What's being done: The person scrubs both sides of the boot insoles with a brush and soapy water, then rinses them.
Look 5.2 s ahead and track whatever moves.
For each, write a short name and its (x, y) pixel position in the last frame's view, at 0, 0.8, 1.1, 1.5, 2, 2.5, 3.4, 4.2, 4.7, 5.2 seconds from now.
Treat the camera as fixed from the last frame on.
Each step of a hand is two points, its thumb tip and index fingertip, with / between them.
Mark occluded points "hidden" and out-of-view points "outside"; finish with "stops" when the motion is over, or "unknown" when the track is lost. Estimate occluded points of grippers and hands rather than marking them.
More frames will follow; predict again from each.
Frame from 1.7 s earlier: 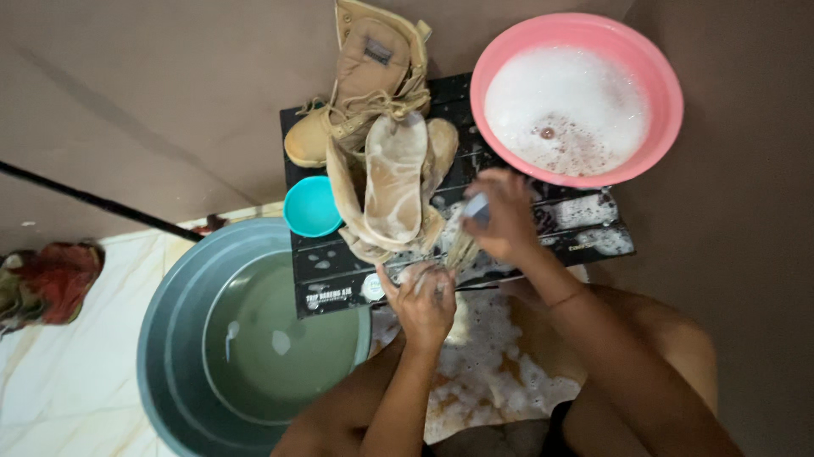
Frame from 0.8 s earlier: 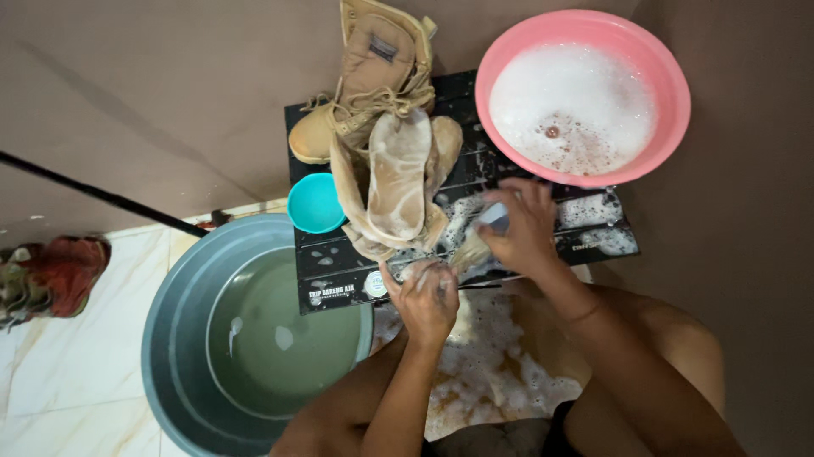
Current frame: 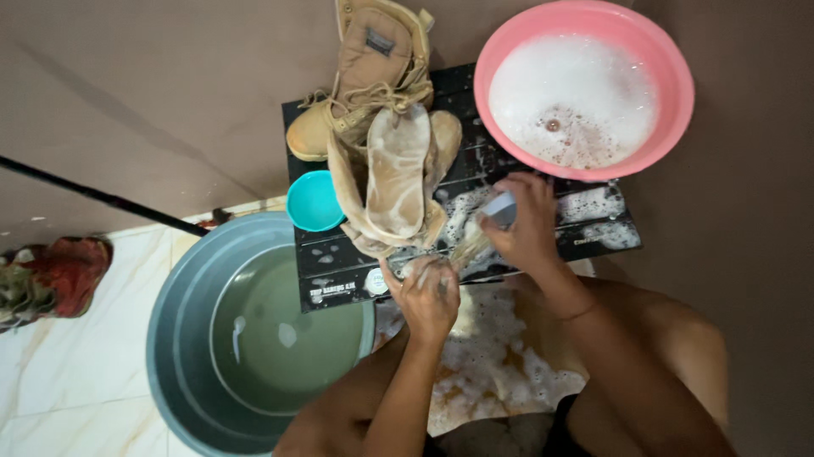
pale blue scrub brush: (500, 208) (497, 203) (501, 219) (478, 258) (509, 223) (495, 219) (517, 224) (509, 219) (498, 227) (565, 216)
left hand: (450, 269)/(450, 276) (452, 268)/(452, 274) (454, 268)/(452, 274) (451, 268)/(450, 275) (450, 266)/(451, 273) (454, 265)/(453, 276) (456, 267)/(454, 278) (453, 266)/(449, 278) (453, 268)/(449, 277) (463, 286)/(443, 274)
right hand: (471, 230)/(484, 199) (465, 223)/(481, 189) (477, 233)/(485, 205) (479, 254)/(481, 224) (485, 236)/(495, 206) (473, 234)/(478, 209) (495, 238)/(507, 211) (477, 236)/(489, 212) (483, 240)/(490, 216) (544, 219)/(565, 193)

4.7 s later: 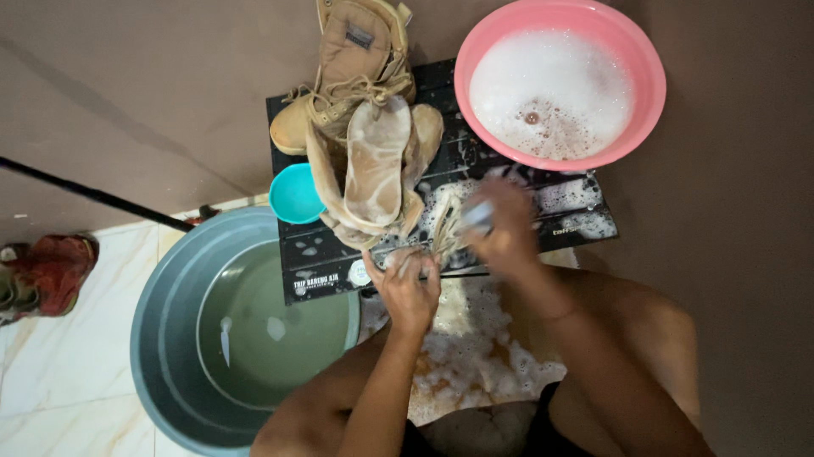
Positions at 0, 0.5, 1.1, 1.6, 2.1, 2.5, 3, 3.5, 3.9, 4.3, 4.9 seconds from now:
pale blue scrub brush: (478, 216) (543, 204) (560, 198) (560, 198) (538, 199) (503, 178) (534, 123) (451, 236) (460, 224) (473, 216) (468, 208)
bunch of tan shoelaces: (444, 231) (453, 236) (446, 237) (446, 238) (451, 237) (453, 232) (450, 233) (435, 250) (437, 242) stops
left hand: (436, 257)/(432, 265) (445, 274)/(425, 262) (442, 277)/(444, 265) (440, 269)/(433, 241) (434, 260)/(436, 250) (436, 258)/(436, 250) (432, 261)/(433, 255) (439, 265)/(437, 267) stops
right hand: (465, 229)/(471, 205) (524, 208)/(544, 182) (437, 271)/(436, 265) (469, 224)/(469, 208) (536, 218)/(530, 178) (500, 196)/(496, 161) (521, 157)/(526, 125) (440, 246)/(438, 227) (450, 238)/(452, 220) (456, 236)/(463, 215) (448, 238)/(452, 210)

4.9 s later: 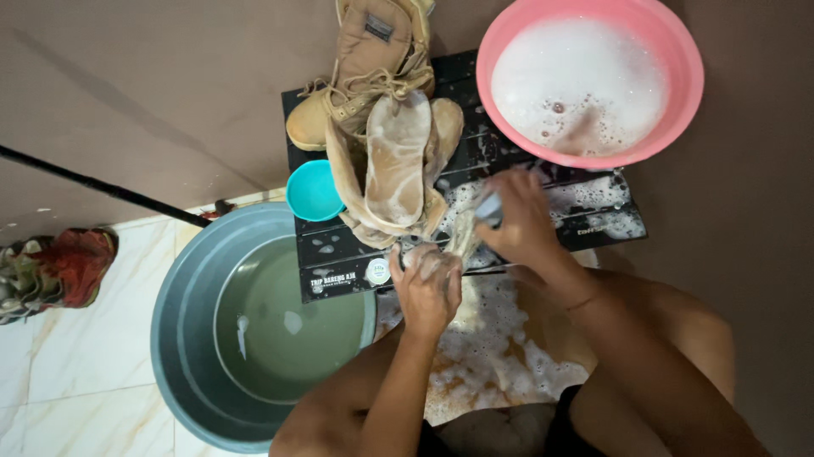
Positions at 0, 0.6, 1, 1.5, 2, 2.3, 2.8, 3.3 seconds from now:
pale blue scrub brush: (488, 206) (475, 201) (465, 220) (460, 235) (472, 242) (473, 246) (482, 242) (498, 222)
bunch of tan shoelaces: (460, 237) (460, 240) (452, 245) (446, 254) (451, 255) (449, 254) (457, 250) (464, 239)
right hand: (467, 236)/(472, 207) (467, 224)/(468, 197) (457, 235)/(456, 220) (457, 243)/(456, 225) (464, 233)/(467, 216) (464, 247)/(464, 236) (474, 236)/(478, 222) (486, 237)/(487, 221)

